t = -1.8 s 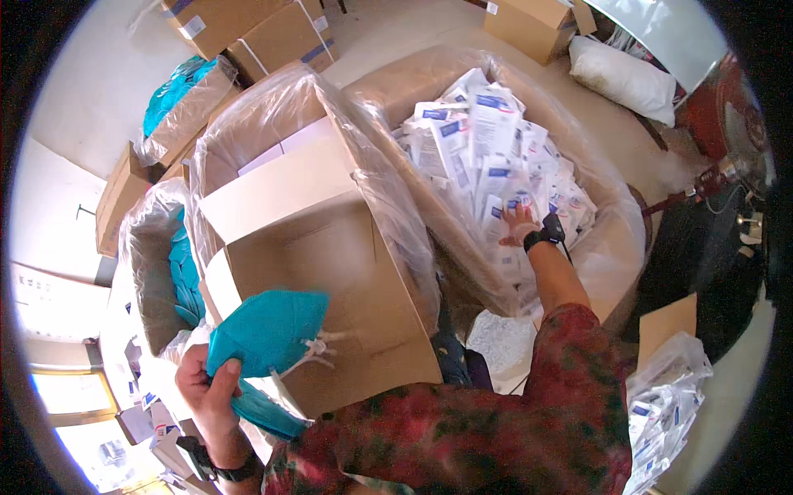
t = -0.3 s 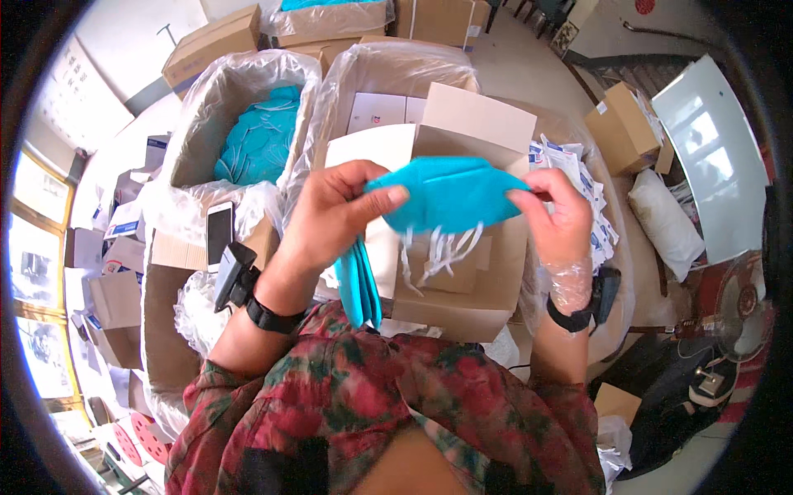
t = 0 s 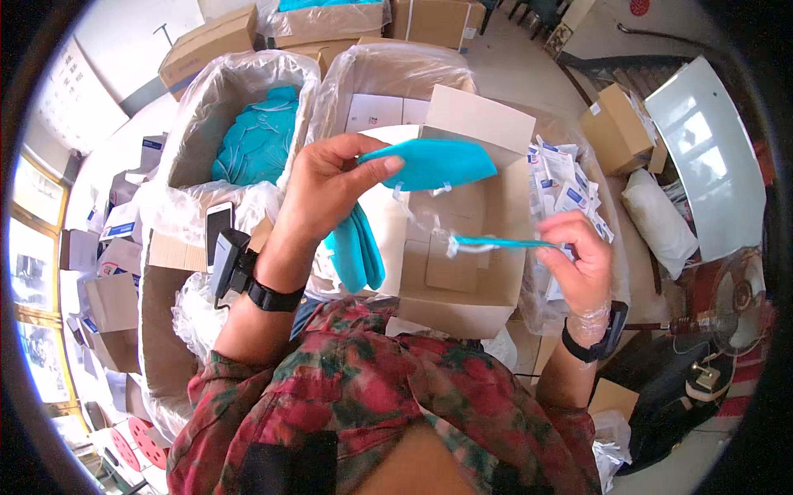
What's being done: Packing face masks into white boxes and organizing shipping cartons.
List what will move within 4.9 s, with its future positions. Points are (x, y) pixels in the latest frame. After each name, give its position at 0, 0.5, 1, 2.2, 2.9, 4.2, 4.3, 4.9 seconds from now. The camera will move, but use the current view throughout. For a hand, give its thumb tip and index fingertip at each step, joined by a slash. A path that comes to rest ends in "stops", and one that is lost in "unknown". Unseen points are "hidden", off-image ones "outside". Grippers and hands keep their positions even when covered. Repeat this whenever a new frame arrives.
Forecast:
stack of teal face masks: (428, 165) (373, 236) (400, 231) (470, 180) (415, 144) (391, 347) (398, 344) (419, 335)
left hand: (397, 166)/(396, 160) (358, 110)/(389, 128) (351, 99)/(370, 146) (436, 236)/(443, 191) (436, 203)/(430, 170) (373, 309)/(415, 268) (371, 312)/(411, 270) (366, 317)/(401, 287)
right hand: (541, 249)/(549, 242) (512, 212)/(528, 203) (414, 266)/(425, 199) (507, 204)/(523, 126) (484, 214)/(497, 121) (460, 261)/(448, 244) (456, 261)/(445, 244) (438, 274)/(433, 256)

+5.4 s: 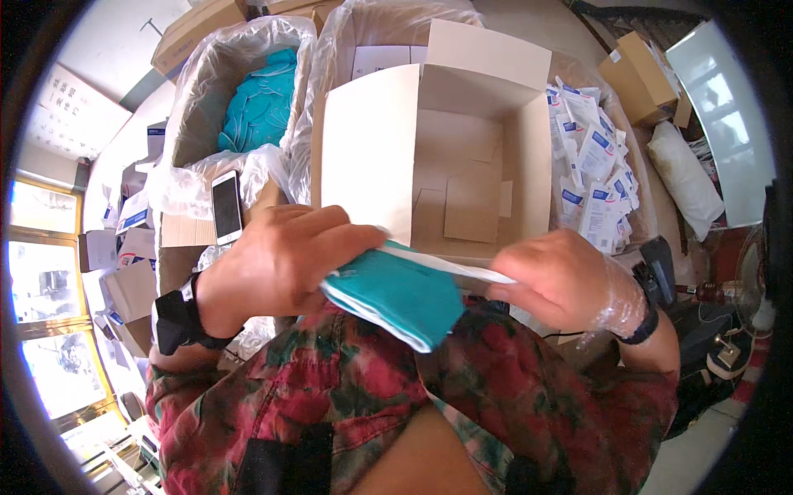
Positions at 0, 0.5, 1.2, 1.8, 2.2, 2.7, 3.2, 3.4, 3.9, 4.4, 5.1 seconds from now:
stack of teal face masks: (394, 292) (253, 214) (377, 298) (392, 311) (399, 308) (402, 314) (396, 290) (352, 255) (198, 97) (409, 90) (310, 59)
left hand: (345, 292)/(363, 236) (232, 221)/(229, 190) (340, 276)/(374, 252) (353, 288)/(391, 267) (355, 281)/(386, 255) (359, 284)/(392, 260) (348, 257)/(375, 222) (309, 239)/(322, 196) (200, 121)/(199, 96) (278, 51)/(347, 3) (237, 63)/(293, 33)
right hand: (494, 300)/(511, 283) (615, 254)/(610, 273) (426, 236)/(401, 199) (429, 219)/(414, 213) (431, 218)/(418, 206) (425, 254)/(426, 249) (456, 243)/(459, 259) (502, 262)/(510, 278) (589, 190)/(583, 211) (430, 133)/(395, 171) (397, 218)/(371, 225)

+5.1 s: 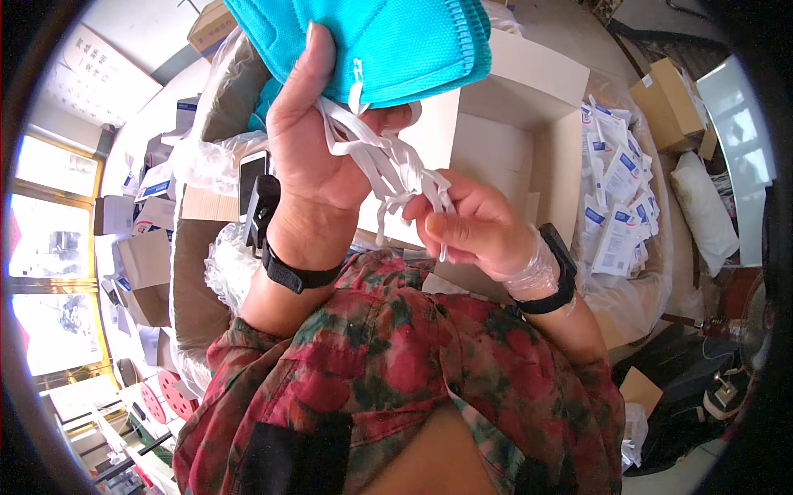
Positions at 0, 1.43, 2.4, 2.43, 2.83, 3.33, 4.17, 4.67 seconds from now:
stack of teal face masks: (369, 43) (390, 262) (407, 319) (407, 320) (412, 318) (421, 321) (291, 62) (445, 53)
left hand: (296, 36)/(355, 16) (345, 247)/(366, 203) (384, 266)/(399, 258) (387, 265)/(401, 258) (382, 262)/(395, 255) (387, 275)/(412, 257) (256, 61)/(270, 38) (346, 7)/(425, 11)
right hand: (437, 208)/(407, 214) (524, 278)/(528, 301) (452, 205)/(425, 192) (444, 225)/(419, 199) (449, 235)/(444, 227) (451, 272)/(450, 270) (576, 178)/(557, 213) (479, 119)/(429, 161)

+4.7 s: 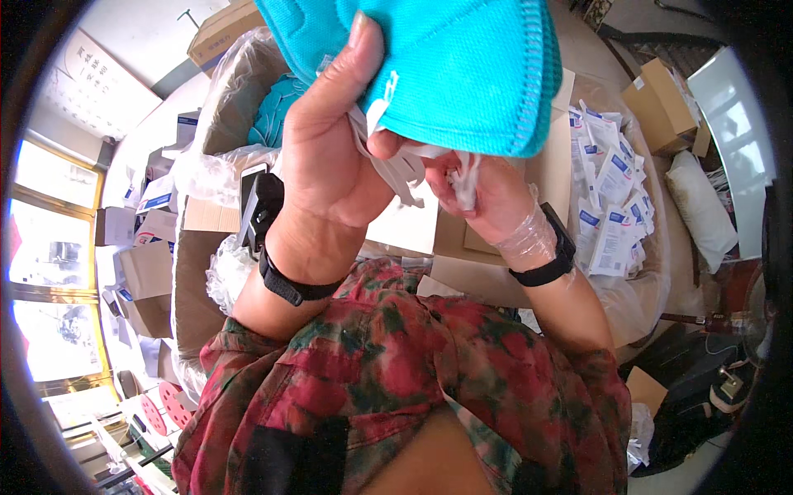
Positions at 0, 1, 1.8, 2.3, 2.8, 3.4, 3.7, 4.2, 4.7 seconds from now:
stack of teal face masks: (428, 64) (334, 155) (254, 92) (334, 151) (399, 179) (457, 180) (500, 139) (458, 135) (442, 175)
bunch of white elastic straps: hidden hidden hidden hidden hidden (415, 200) (455, 218) (459, 211) (495, 206)
left hand: (340, 26)/(408, 28) (304, 159)/(310, 115) (238, 115)/(229, 102) (336, 158)/(317, 118) (386, 186)/(380, 157) (441, 194)/(439, 129) (427, 200)/(428, 137) (421, 171)/(449, 131) (410, 190)/(416, 164)
right hand: (467, 126)/(422, 167) (467, 215)/(462, 248) (568, 310)/(563, 330) (540, 339)/(539, 333) (561, 316)/(550, 312) (501, 199)/(501, 136) (533, 117)/(517, 93) (511, 163)/(481, 147) (495, 223)/(473, 230)

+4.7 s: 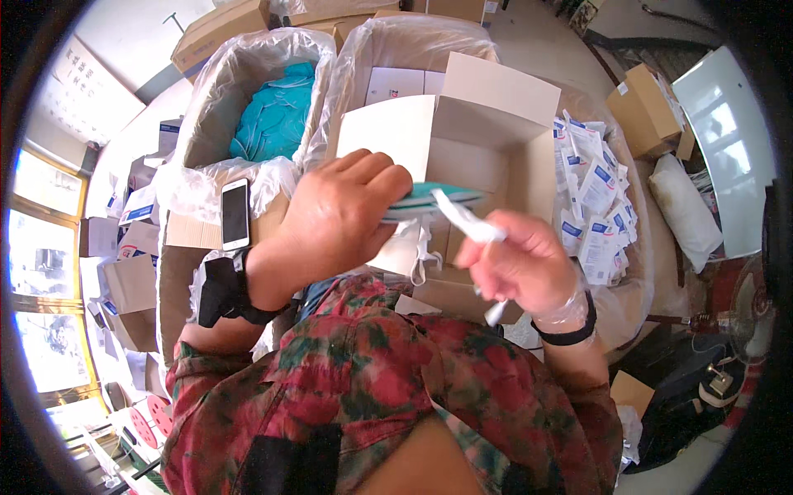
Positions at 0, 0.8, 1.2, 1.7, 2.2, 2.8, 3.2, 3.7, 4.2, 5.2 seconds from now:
stack of teal face masks: (424, 200) (407, 361) (324, 224) (406, 168) (433, 234) (395, 367) (370, 169) (398, 160) (412, 263) (417, 170)
bunch of white elastic straps: (477, 235) (489, 403) (582, 286) (446, 238) (458, 255) (515, 396) (503, 223) (425, 268) (469, 246) (464, 244)
left hand: (391, 216)/(397, 190) (362, 396)/(357, 388) (291, 252)/(285, 232) (365, 210)/(364, 186) (391, 274)/(402, 239) (318, 383)/(307, 366) (334, 212)/(316, 196) (361, 206)/(361, 184) (393, 301)/(389, 276) (401, 183)/(395, 159)
right hand: (477, 253)/(455, 259) (493, 408)/(524, 393) (567, 288)/(571, 294) (436, 228)/(419, 193) (453, 291)/(436, 260) (537, 398)/(552, 390) (520, 199)/(500, 201) (431, 262)/(409, 264) (465, 283)/(469, 271) (467, 199)/(445, 174)

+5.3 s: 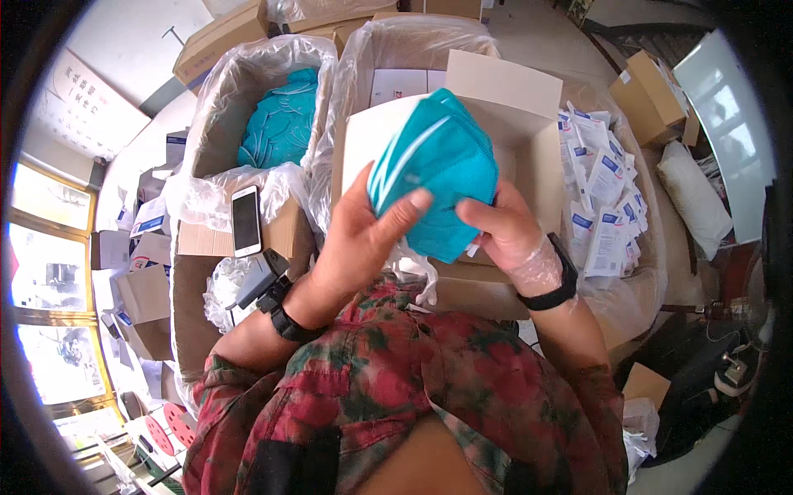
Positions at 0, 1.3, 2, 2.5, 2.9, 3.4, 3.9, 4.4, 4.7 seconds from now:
stack of teal face masks: (434, 173) (429, 293) (347, 349) (395, 240) (416, 181) (418, 198) (439, 254) (347, 296) (368, 174)
bunch of white elastic straps: (475, 245) (469, 237) (519, 408) (479, 265) (463, 249) (479, 241) (479, 222) (499, 375) (520, 238)
left hand: (416, 192)/(412, 166) (402, 307)/(416, 273) (312, 382)/(300, 376) (365, 282)/(365, 264) (382, 226)/(394, 196) (383, 232)/(396, 207) (407, 280)/(427, 241) (303, 334)/(310, 315) (330, 221)/(339, 187)
right hand: (475, 194)/(452, 169) (464, 280)/(476, 272) (521, 429)/(528, 405) (498, 281)/(496, 267) (482, 222)/(449, 229) (475, 232)/(459, 231) (481, 245)/(472, 224) (522, 396)/(527, 376) (533, 202)/(524, 218)

